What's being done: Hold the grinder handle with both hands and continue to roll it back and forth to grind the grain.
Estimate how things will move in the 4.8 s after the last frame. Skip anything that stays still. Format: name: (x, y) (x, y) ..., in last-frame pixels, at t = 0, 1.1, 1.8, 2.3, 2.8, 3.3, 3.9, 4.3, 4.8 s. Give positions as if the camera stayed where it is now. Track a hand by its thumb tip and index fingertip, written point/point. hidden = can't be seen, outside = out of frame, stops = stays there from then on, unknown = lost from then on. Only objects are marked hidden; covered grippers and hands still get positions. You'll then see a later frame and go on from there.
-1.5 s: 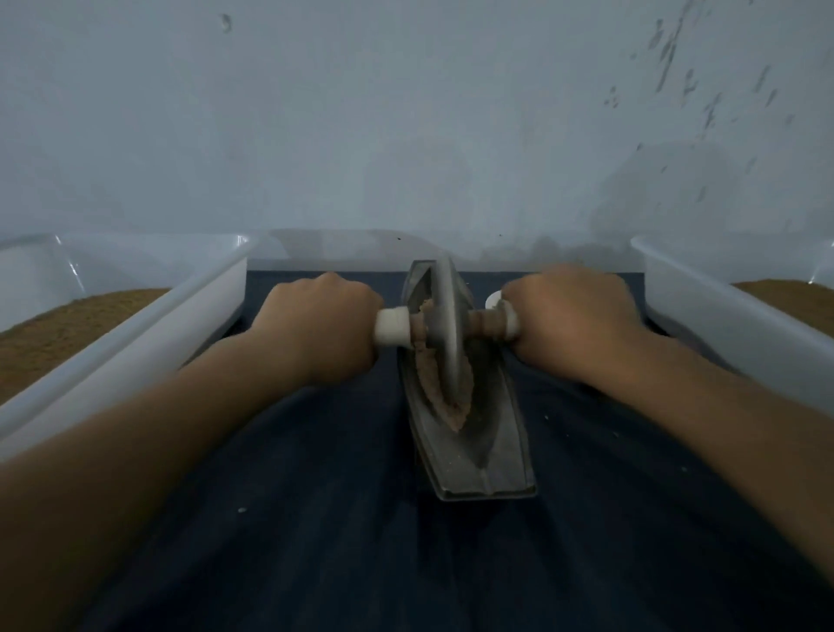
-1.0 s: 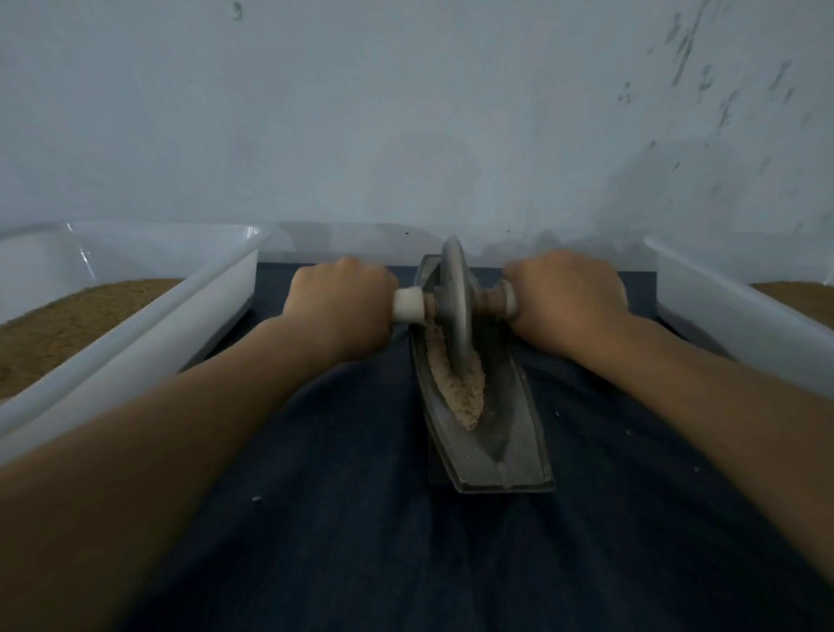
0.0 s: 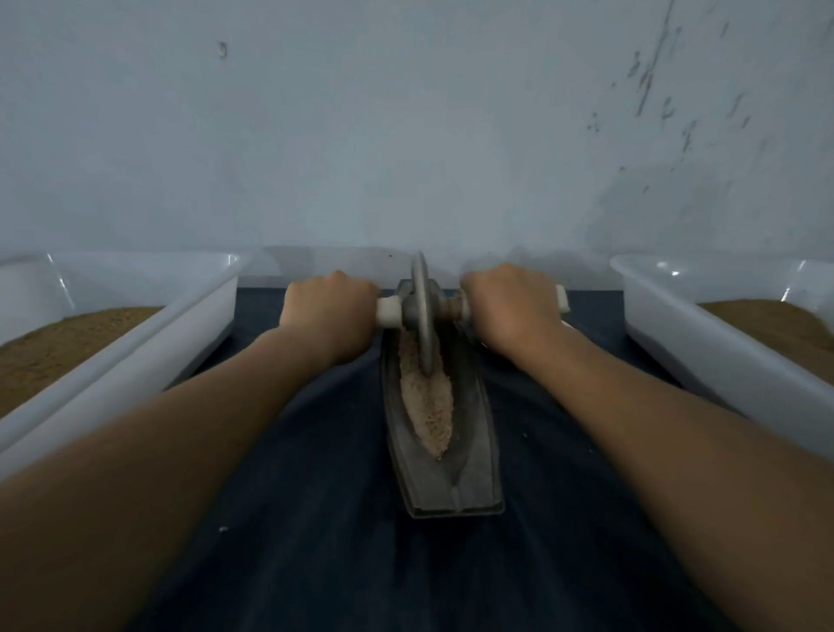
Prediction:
metal grinding wheel with white handles: (422, 310) (436, 311) (424, 339) (435, 328) (436, 307) (423, 303) (432, 301) (440, 362) (446, 373)
left hand: (371, 317)/(371, 312) (364, 304)/(364, 298) (353, 367)/(361, 354) (360, 332)/(362, 324) (369, 302)/(368, 297) (365, 309)/(368, 305) (364, 301)/(364, 296) (354, 367)/(349, 359) (351, 379)/(347, 366)
right hand: (473, 309)/(474, 298) (472, 326)/(483, 323) (500, 355)/(500, 346) (485, 338)/(494, 333) (481, 323)/(492, 323) (484, 304)/(481, 302) (480, 299)/(479, 295) (517, 373)/(523, 362) (525, 379)/(531, 362)

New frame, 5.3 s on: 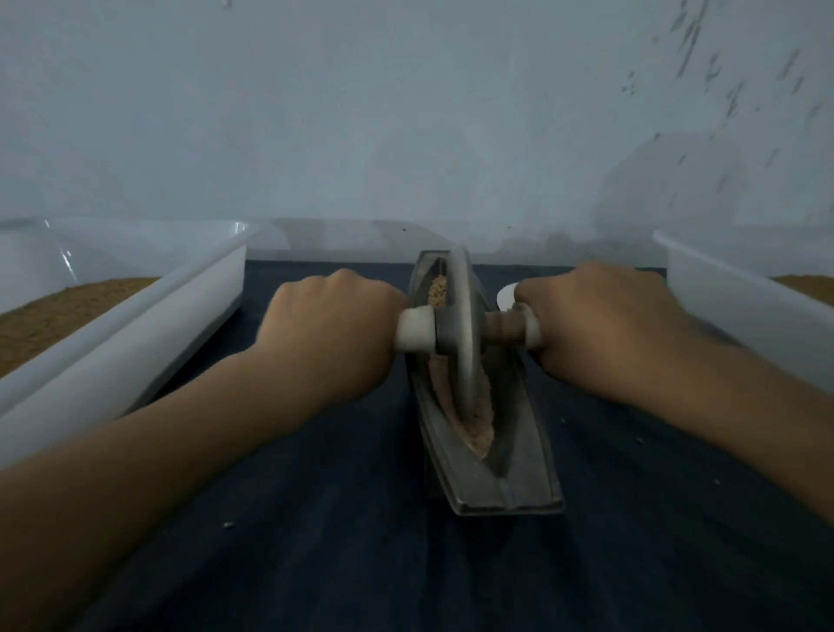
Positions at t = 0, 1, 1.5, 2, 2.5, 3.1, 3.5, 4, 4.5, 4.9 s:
metal grinding wheel with white handles: (463, 328) (446, 290) (452, 269) (462, 282) (452, 291) (453, 284) (469, 338) (473, 344) (461, 344) (441, 298)
left hand: (375, 334)/(379, 330) (386, 295)/(386, 287) (386, 277)/(390, 269) (396, 271)/(395, 264) (389, 300)/(381, 289) (384, 290)/(383, 282) (372, 349)/(362, 338) (368, 353)/(368, 339) (373, 357)/(371, 342) (384, 307)/(374, 307)
right hand: (545, 323)/(546, 328) (507, 292)/(511, 294) (515, 280)/(506, 276) (507, 296)/(511, 294) (524, 293)/(528, 296) (498, 291)/(506, 285) (549, 356)/(546, 330) (546, 361)/(566, 350) (548, 350)/(561, 338) (519, 305)/(515, 295)

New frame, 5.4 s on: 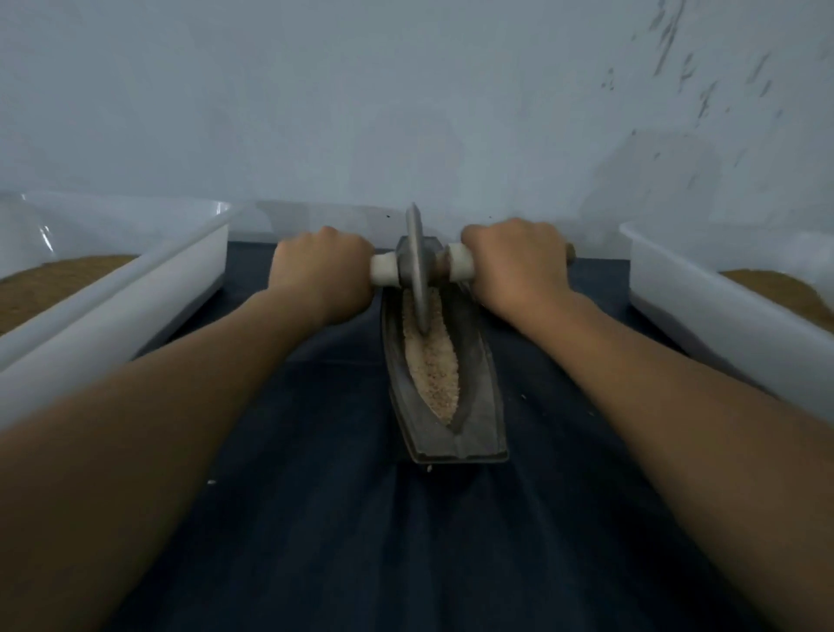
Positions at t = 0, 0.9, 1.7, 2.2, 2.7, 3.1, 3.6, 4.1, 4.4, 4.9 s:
metal grinding wheel with white handles: (417, 266) (445, 309) (425, 274) (426, 267) (423, 277) (451, 326) (447, 326) (439, 317) (426, 268) (431, 302)
left hand: (365, 273)/(359, 274) (351, 303)/(350, 299) (364, 289)/(361, 286) (370, 272)/(366, 266) (367, 280)/(367, 278) (347, 327)/(349, 310) (336, 327)/(338, 308) (349, 323)/(347, 309) (365, 265)/(366, 264) (357, 293)/(359, 283)
right hand: (473, 264)/(474, 252) (499, 309)/(506, 305) (484, 284)/(484, 277) (472, 270)/(476, 261) (480, 280)/(482, 270) (523, 338)/(531, 317) (537, 334)/(548, 316) (525, 333)/(531, 319) (491, 271)/(485, 271) (505, 297)/(498, 291)

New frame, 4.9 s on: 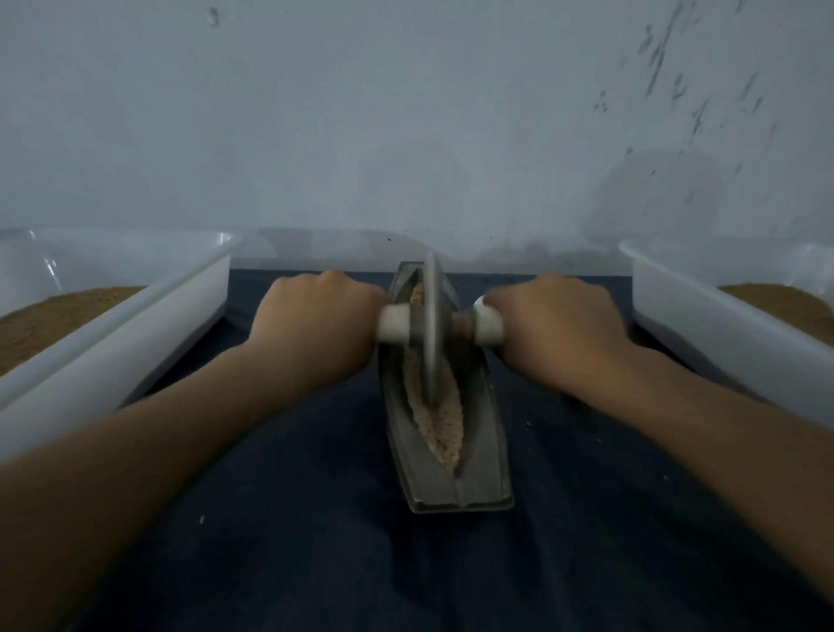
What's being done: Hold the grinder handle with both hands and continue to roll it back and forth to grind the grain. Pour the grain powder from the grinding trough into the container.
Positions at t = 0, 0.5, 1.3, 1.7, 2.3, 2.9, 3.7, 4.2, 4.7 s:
metal grinding wheel with white handles: (431, 326) (437, 339) (437, 281) (425, 310) (429, 296) (426, 292) (430, 281) (355, 250) (289, 297)
left hand: (357, 319)/(359, 309) (358, 344)/(353, 341) (374, 277)/(377, 271) (358, 315)/(367, 310) (366, 298)/(374, 291) (364, 300)/(371, 292) (364, 282)/(369, 274) (339, 321)/(327, 319) (282, 336)/(263, 353)
right hand: (506, 319)/(499, 313) (518, 353)/(522, 342) (476, 290)/(479, 290) (486, 314)/(485, 311) (479, 302)/(481, 298) (479, 295)/(472, 293) (486, 282)/(480, 279) (543, 284)/(560, 218) (542, 330)/(564, 321)

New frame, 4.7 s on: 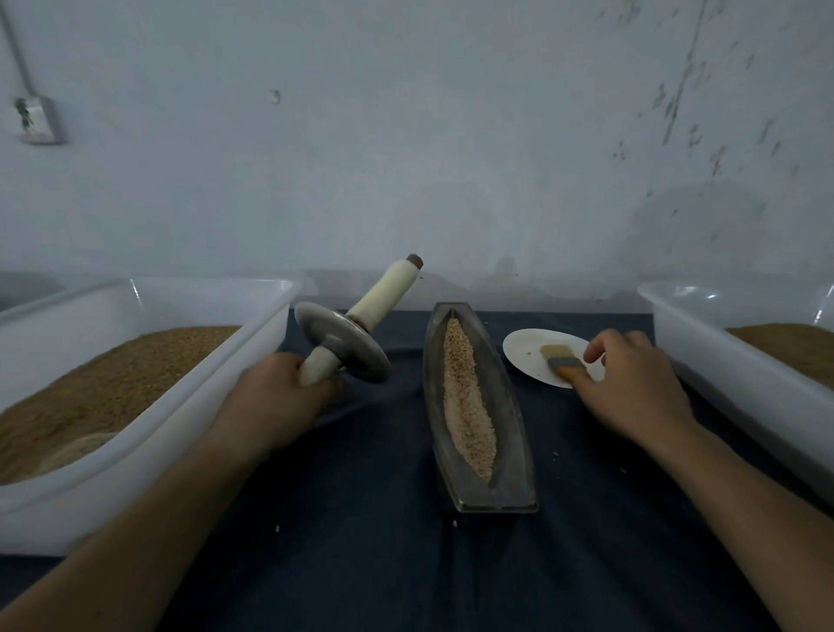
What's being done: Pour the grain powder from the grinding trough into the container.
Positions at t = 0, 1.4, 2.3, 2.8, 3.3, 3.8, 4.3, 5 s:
metal grinding wheel with white handles: (343, 340) (335, 352) (330, 361) stops
boat-shaped metal grinding trough: (473, 401) (473, 401) (477, 405) (480, 401) (535, 410) (89, 170) outside outside
brush with orange handle: (571, 367) (568, 370) (574, 360) (575, 360) (583, 361) (578, 326) (106, 101) outside
left hand: (337, 374)/(321, 388) (347, 374)/(302, 345) (447, 415)/(457, 416) (444, 407)/(452, 410) (473, 398)/(486, 413) (160, 226)/(135, 243) outside outside/(23, 245)
right hand: (567, 370)/(587, 361) (578, 387)/(589, 382) (581, 375)/(601, 376) (580, 373)/(602, 374) (586, 374)/(604, 367) (595, 347)/(595, 341) (158, 122)/(108, 83) (19, 226)/(23, 247)

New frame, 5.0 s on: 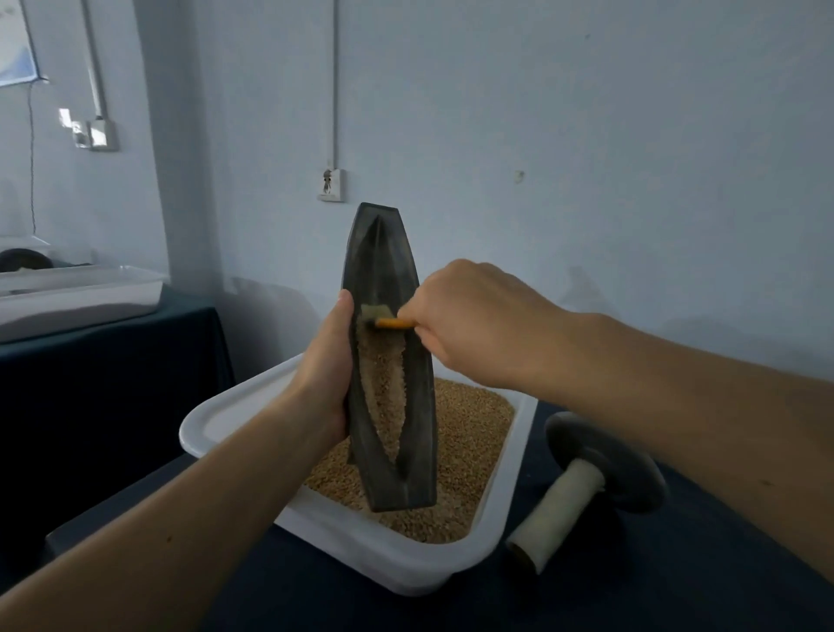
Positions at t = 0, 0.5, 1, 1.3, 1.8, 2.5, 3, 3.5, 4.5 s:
boat-shaped metal grinding trough: (388, 357) (386, 352) (383, 320) (382, 304) (387, 276) (386, 274) (372, 264) (353, 269) (746, 585)
brush with orange handle: (391, 322) (396, 309) (401, 390) (396, 386) (412, 398) (439, 475) (432, 421) (438, 447) outside
left hand: (347, 291)/(404, 320) (346, 293)/(400, 322) (341, 281)/(360, 289) (344, 283)/(356, 279) (354, 286)/(355, 267) (353, 289)/(354, 266) (334, 287)/(336, 263) (317, 286)/(321, 268) outside
right hand: (431, 318)/(429, 334) (427, 309)/(424, 319) (462, 383)/(441, 391) (438, 406)/(421, 388) (464, 420)/(431, 398) (465, 487)/(438, 477) (554, 466)/(483, 458) (525, 462)/(467, 465) outside

